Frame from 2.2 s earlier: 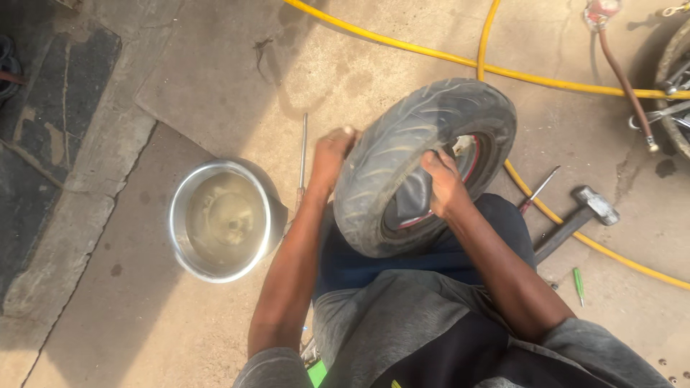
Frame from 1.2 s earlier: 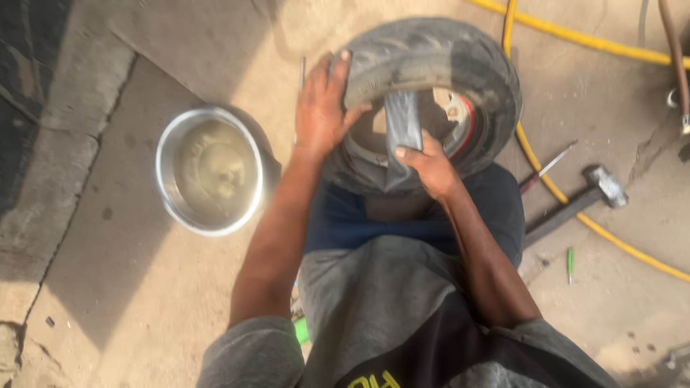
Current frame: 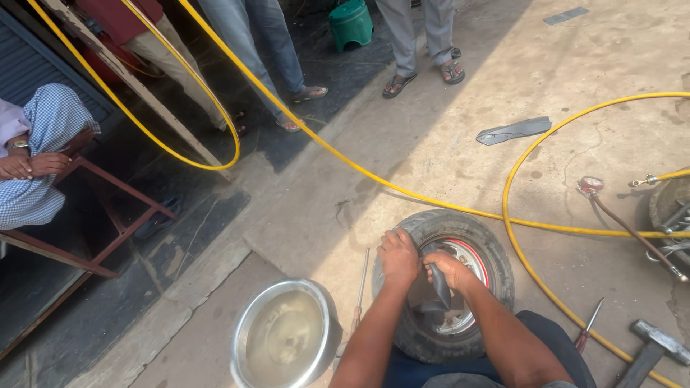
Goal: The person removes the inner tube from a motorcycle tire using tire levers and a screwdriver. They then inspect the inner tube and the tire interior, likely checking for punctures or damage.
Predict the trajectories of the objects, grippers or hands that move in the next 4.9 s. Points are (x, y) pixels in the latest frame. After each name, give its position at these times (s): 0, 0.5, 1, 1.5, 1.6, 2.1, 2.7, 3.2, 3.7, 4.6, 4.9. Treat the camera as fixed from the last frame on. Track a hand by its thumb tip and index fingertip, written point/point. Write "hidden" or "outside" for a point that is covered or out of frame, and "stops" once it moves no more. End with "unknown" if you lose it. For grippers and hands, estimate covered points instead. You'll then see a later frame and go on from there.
scooter tire with metal rim: (443, 287) (445, 288) (449, 287) (451, 285) (452, 275) (448, 290) (449, 291) (442, 296) (482, 258) (523, 261) (531, 265)
black rubber inner tube: (438, 287) (430, 284) (467, 281) (459, 297) (445, 288) (460, 305) (499, 328) (483, 321) (490, 328) hidden hidden
left hand: (413, 249)/(393, 218) (409, 254)/(393, 214) (417, 256)/(394, 218) (408, 252)/(375, 244) (407, 255)/(374, 244) (425, 250)/(409, 211) (436, 253)/(408, 217) (385, 307)/(374, 303) (487, 272)/(467, 217) (543, 293)/(511, 233) (578, 264)/(568, 231)
right hand: (416, 255)/(420, 257) (413, 259)/(416, 260) (465, 299)/(464, 299) (433, 268)/(457, 246) (415, 259)/(437, 247) (437, 263)/(448, 257) (505, 341)/(512, 328) (495, 323)/(503, 310) (498, 308)/(516, 305) (468, 294)/(472, 293) (548, 268)/(559, 265)

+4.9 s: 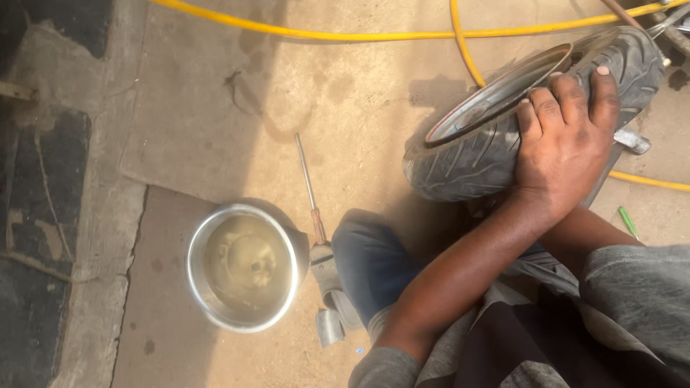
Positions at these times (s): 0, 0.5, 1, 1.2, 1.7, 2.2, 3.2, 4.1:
scooter tire with metal rim: (528, 119) (457, 115) (453, 116) (436, 121) (436, 92) (426, 79) (431, 97) (424, 84)
black rubber inner tube: hidden (443, 187) (444, 199) (448, 201) (441, 172) (429, 128) (447, 162) (490, 119)
left hand: (592, 100)/(594, 57) (414, 154)/(370, 99) (405, 187)/(345, 135) (394, 195)/(335, 155) (433, 77)/(378, 40) (391, 24)/(337, 20) (348, 81)/(344, 101) (435, 153)/(434, 116)
right hand: (539, 108)/(549, 97) (414, 238)/(425, 211) (388, 198)/(396, 167) (387, 201)/(387, 189) (395, 108)/(388, 108) (411, 151)/(399, 131) (349, 181)/(366, 136) (525, 158)/(533, 163)

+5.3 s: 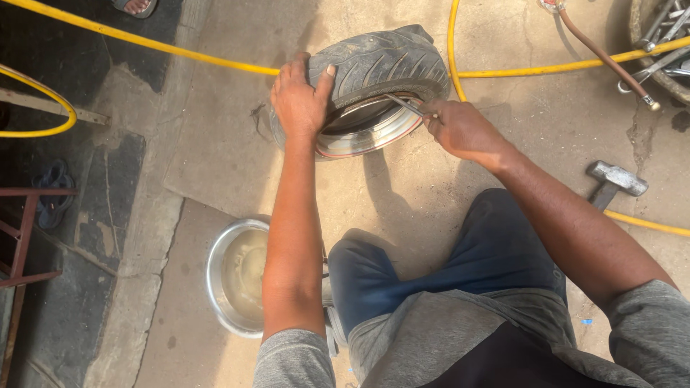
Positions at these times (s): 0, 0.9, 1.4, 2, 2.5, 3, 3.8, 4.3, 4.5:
scooter tire with metal rim: (363, 93) (340, 93) (327, 100) (315, 119) (312, 121) (312, 118) (307, 128) stops
red-handled screwdriver: (415, 110) (380, 96) (355, 108) (323, 141) (324, 138) (321, 136) (325, 146) (312, 162) (315, 152)
left hand: (332, 69)/(306, 55) (318, 67)/(285, 60) (290, 74)/(265, 68) (287, 143)/(308, 140) (276, 150)/(303, 121) (285, 141)/(300, 121) (276, 101)/(260, 101) (259, 117)/(248, 116) (264, 113)/(253, 112)
right hand: (428, 121)/(424, 111) (390, 112)/(390, 95) (361, 132)/(366, 99) (331, 162)/(334, 125) (335, 158)/(336, 122) (332, 157)/(330, 122) (334, 165)/(336, 134) (334, 158)/(324, 145) (338, 155)/(339, 150)

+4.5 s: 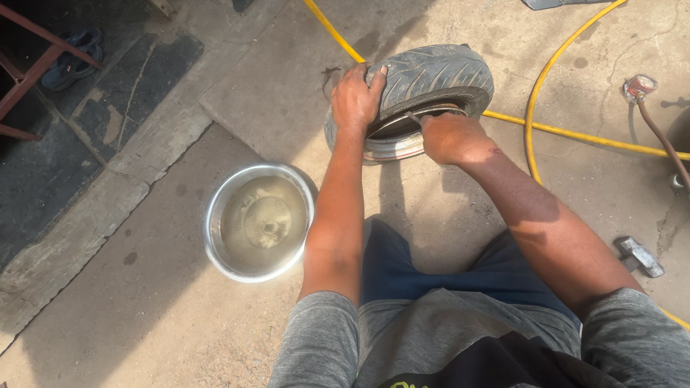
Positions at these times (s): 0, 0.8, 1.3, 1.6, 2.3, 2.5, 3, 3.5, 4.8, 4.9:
scooter tire with metal rim: (410, 103) (419, 102) (444, 123) (458, 115) (446, 139) (447, 136) (423, 144) (404, 172) (463, 194) (463, 194)
black rubber inner tube: hidden hidden hidden hidden (471, 154) (481, 173) (460, 186) (448, 196) (480, 196) (484, 190)
red-handled screwdriver: (418, 121) (423, 131) (446, 178) (500, 237) hidden hidden hidden hidden hidden hidden
left hand: (384, 67)/(365, 64) (406, 68)/(382, 65) (454, 90)/(437, 82) (433, 54)/(389, 49) (397, 120)/(386, 101) (418, 107)/(383, 91) (404, 117)/(380, 72) (354, 147)/(340, 110) (407, 194)/(376, 162) (403, 192)/(377, 161)
right hand: (434, 134)/(429, 132) (424, 146)/(429, 124) (450, 207)/(452, 192) (504, 255)/(510, 244) (467, 181)/(479, 167) (432, 138)/(469, 91) (390, 149)/(393, 143) (377, 214)/(380, 208) (436, 234)/(430, 223) (441, 226)/(435, 226)

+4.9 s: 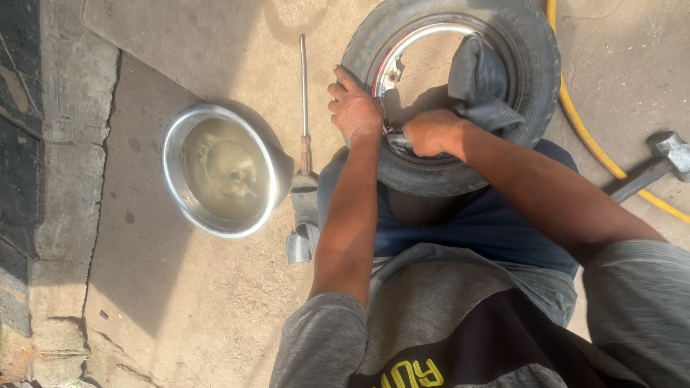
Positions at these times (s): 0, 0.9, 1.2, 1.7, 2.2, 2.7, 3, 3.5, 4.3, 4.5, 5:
black rubber inner tube: (474, 95) (535, 182) (643, 179) (592, 130) (485, 110) (479, 129) (516, 128) (529, 132) (495, 104) (489, 89) (473, 117)
black rubber flap: hidden (481, 227) outside (557, 48) (469, 104) (472, 167) (513, 139) (560, 152) (492, 138) (508, 164) (683, 53)
left hand: (373, 101)/(330, 67) (385, 97)/(338, 68) (406, 79)/(355, 53) (514, 87)/outside (431, 82)/(409, 62) (426, 175)/(425, 165) (467, 153)/(484, 171) (455, 147)/(467, 129) (446, 134)/(462, 135) (438, 128)/(447, 127) (391, 137)/(425, 138)
right hand: (423, 143)/(418, 139) (556, 278)/(571, 274) outside (613, 29)/outside (464, 132)/(488, 96) (482, 224)/(482, 223) (499, 191)/(510, 180) (593, 167)/(587, 153) (508, 144)/(499, 130) (573, 165)/(589, 152) (628, 216)/(636, 218)

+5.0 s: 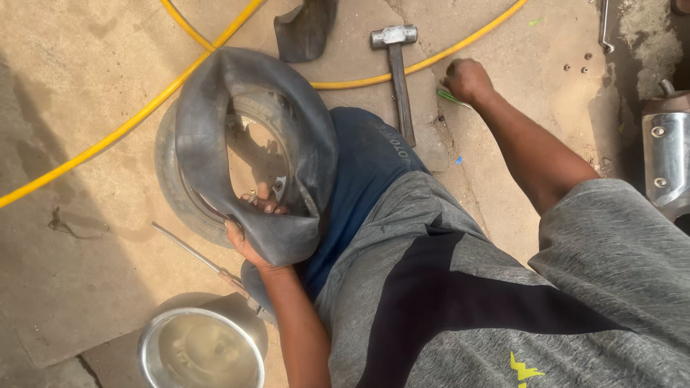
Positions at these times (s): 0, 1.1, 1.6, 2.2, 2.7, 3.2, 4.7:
black rubber inner tube: (254, 156) (264, 159) (269, 170) (258, 169) (245, 169) stops
green-handled valve tool: (451, 98) (386, 85) (388, 84) (349, 81) (247, 198) (241, 203) (212, 194)
left hand: (225, 222)/(244, 198) (223, 222)/(234, 206) (240, 234)/(255, 217) (223, 239)/(239, 211) (218, 219)/(239, 190) (215, 215)/(238, 182) (210, 219)/(233, 184)
right hand: (440, 82)/(448, 76) (390, 86)/(395, 84) (385, 89)/(394, 79) (351, 80)/(355, 77) (265, 182)/(268, 170) (264, 180)/(252, 166) (243, 158)/(227, 142)

